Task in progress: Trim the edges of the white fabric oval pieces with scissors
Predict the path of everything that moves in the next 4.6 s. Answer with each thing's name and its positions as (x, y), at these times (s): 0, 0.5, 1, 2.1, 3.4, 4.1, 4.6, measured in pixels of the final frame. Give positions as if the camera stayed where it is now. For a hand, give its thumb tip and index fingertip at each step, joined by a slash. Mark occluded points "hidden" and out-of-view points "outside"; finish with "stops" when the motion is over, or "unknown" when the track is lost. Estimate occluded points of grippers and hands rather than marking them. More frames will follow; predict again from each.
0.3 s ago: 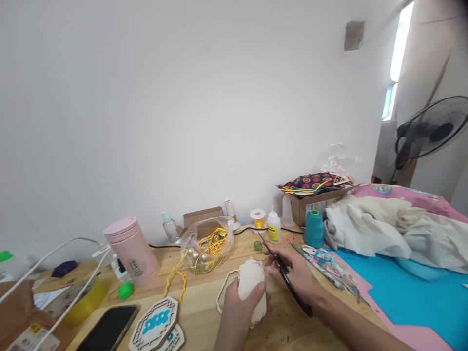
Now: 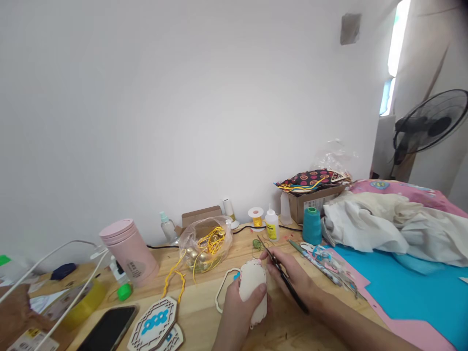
black-handled scissors: (279, 266) (290, 250) (269, 265) (272, 269) (280, 259) (274, 275) (282, 250)
white fabric oval piece: (253, 291) (252, 290) (249, 296) (246, 298) (247, 300) (255, 299) (253, 298)
left hand: (267, 280)/(258, 278) (266, 280)/(257, 278) (262, 280)/(256, 279) (260, 274)/(254, 285) (264, 281)/(257, 291) (271, 290)/(265, 292) (267, 283)/(261, 288)
right hand: (269, 263)/(263, 260) (277, 250)/(272, 244) (270, 276)/(263, 264) (278, 278)/(270, 269) (281, 263)/(275, 252) (269, 275)/(256, 259) (282, 256)/(272, 243)

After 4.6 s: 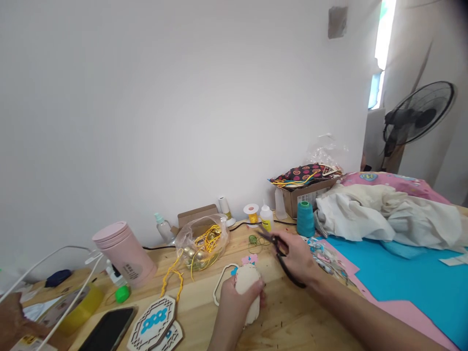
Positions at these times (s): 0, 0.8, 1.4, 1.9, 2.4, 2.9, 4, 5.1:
black-handled scissors: (276, 244) (283, 236) (281, 238) (267, 261) (277, 243) (268, 259) (272, 258) (266, 262)
white fabric oval piece: (249, 292) (233, 283) (241, 285) (242, 287) (235, 284) (238, 286) (252, 298) (235, 272)
left hand: (262, 276)/(256, 281) (235, 261)/(240, 262) (245, 264)/(249, 262) (244, 266)/(250, 261) (236, 264)/(247, 261) (239, 265)/(249, 260) (255, 273)/(261, 275) (246, 270)/(244, 261)
right hand: (276, 250)/(266, 238) (284, 245)/(275, 236) (278, 244)/(270, 234) (263, 265)/(254, 257) (275, 247)/(266, 240) (269, 262)/(258, 255) (259, 264)/(259, 252) (264, 276)/(262, 260)

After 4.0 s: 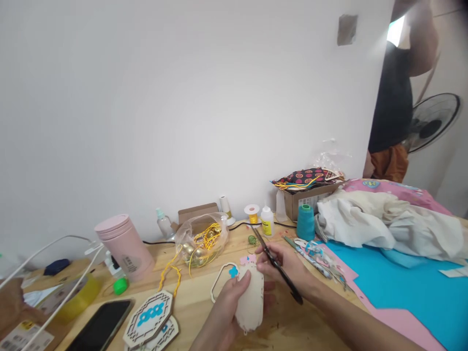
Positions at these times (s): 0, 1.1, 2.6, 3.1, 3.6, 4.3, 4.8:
black-handled scissors: (272, 258) (265, 262) (265, 270) stops
white fabric oval piece: (250, 297) (234, 271) (236, 272) (238, 275) stops
left hand: (254, 273)/(260, 275) (245, 268)/(244, 260) (253, 277)/(250, 268) (254, 280)/(253, 272) (256, 282)/(254, 271) (258, 283)/(256, 276) (257, 281)/(254, 271)
right hand: (259, 264)/(259, 252) (263, 276)/(261, 260) (268, 276)/(265, 267) (267, 278)/(264, 269) (269, 280)/(264, 270) (270, 277)/(265, 266) (267, 279)/(264, 269)

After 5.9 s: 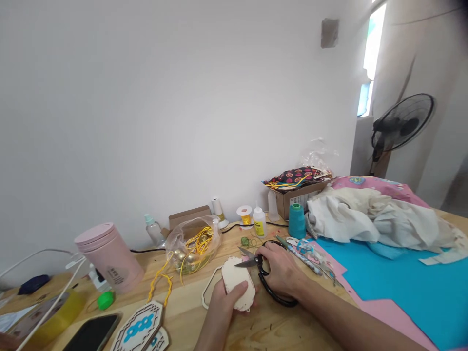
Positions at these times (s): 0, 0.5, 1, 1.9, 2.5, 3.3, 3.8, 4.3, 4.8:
black-handled scissors: (260, 261) (256, 268) (260, 264) (257, 270) (260, 267) (259, 268) (260, 268) (262, 264) (265, 252)
white fabric oval piece: (238, 283) (237, 284) (237, 290) (235, 289) (235, 291) (236, 291) (236, 294) (239, 298) (242, 292)
left hand: (249, 278)/(247, 274) (248, 279)/(248, 277) (248, 280)/(246, 282) (246, 281)/(246, 281) (249, 280)/(247, 284) (248, 279)/(247, 283) (249, 281)/(247, 287) (255, 291)/(251, 294) (254, 288)/(251, 277)
right hand: (260, 273)/(256, 261) (259, 280)/(255, 265) (264, 276)/(257, 265) (263, 280)/(257, 269) (266, 277)/(260, 267) (265, 279)/(259, 269) (266, 276)/(260, 266) (271, 270)/(263, 261) (268, 261)/(260, 250)

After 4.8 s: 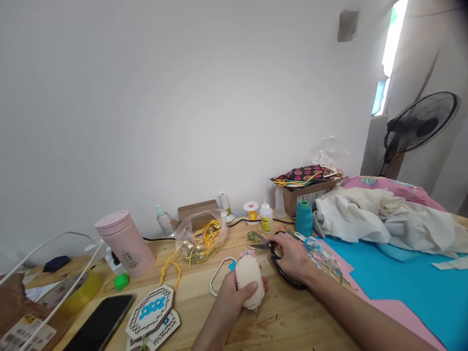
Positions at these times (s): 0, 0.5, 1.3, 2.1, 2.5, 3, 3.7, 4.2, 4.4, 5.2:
black-handled scissors: (272, 247) (267, 257) (266, 266) (269, 263) (266, 259) (265, 261) (268, 252) (264, 258) (272, 250) (274, 244)
white fabric oval piece: (249, 282) (251, 294) (253, 295) (240, 260) (233, 259) stops
left hand: (262, 278)/(258, 269) (261, 272)/(258, 278) (269, 288)/(267, 283) (254, 261)/(255, 264) (248, 260)/(247, 255) stops
right hand: (275, 255)/(267, 244) (274, 262)/(262, 252) (268, 275)/(250, 263) (262, 262)/(255, 253) (269, 268)/(263, 256) (269, 270)/(263, 258) (269, 263)/(266, 252) (270, 266)/(265, 255) (272, 260)/(268, 249) (275, 254)/(270, 243)

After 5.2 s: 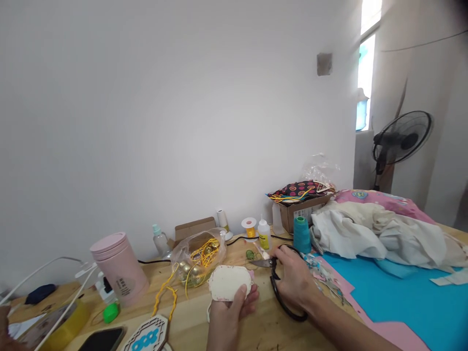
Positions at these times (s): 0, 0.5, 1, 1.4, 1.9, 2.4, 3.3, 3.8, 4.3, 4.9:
black-handled scissors: (273, 263) (266, 267) (264, 286) (269, 267) (263, 284) (268, 272) (260, 285) (264, 287) (266, 282) (263, 285)
white fabric oval piece: (230, 283) (236, 286) (253, 305) (236, 292) (237, 294) (240, 300) (237, 297) stops
left hand: (248, 283)/(246, 280) (253, 287)/(251, 286) (259, 309)/(255, 295) (249, 286)/(247, 280) (253, 294)/(248, 291) (256, 294)/(251, 294) (257, 294)/(252, 294) (256, 295)/(251, 294) (256, 294)/(250, 295) (255, 294)/(248, 292)
right hand: (274, 274)/(269, 262) (274, 278)/(267, 266) (261, 293)/(249, 270) (267, 277)/(258, 265) (263, 298)/(262, 287) (272, 285)/(266, 278) (267, 294)/(263, 285) (271, 294)/(263, 285) (268, 295)/(262, 285) (267, 298)/(262, 287)

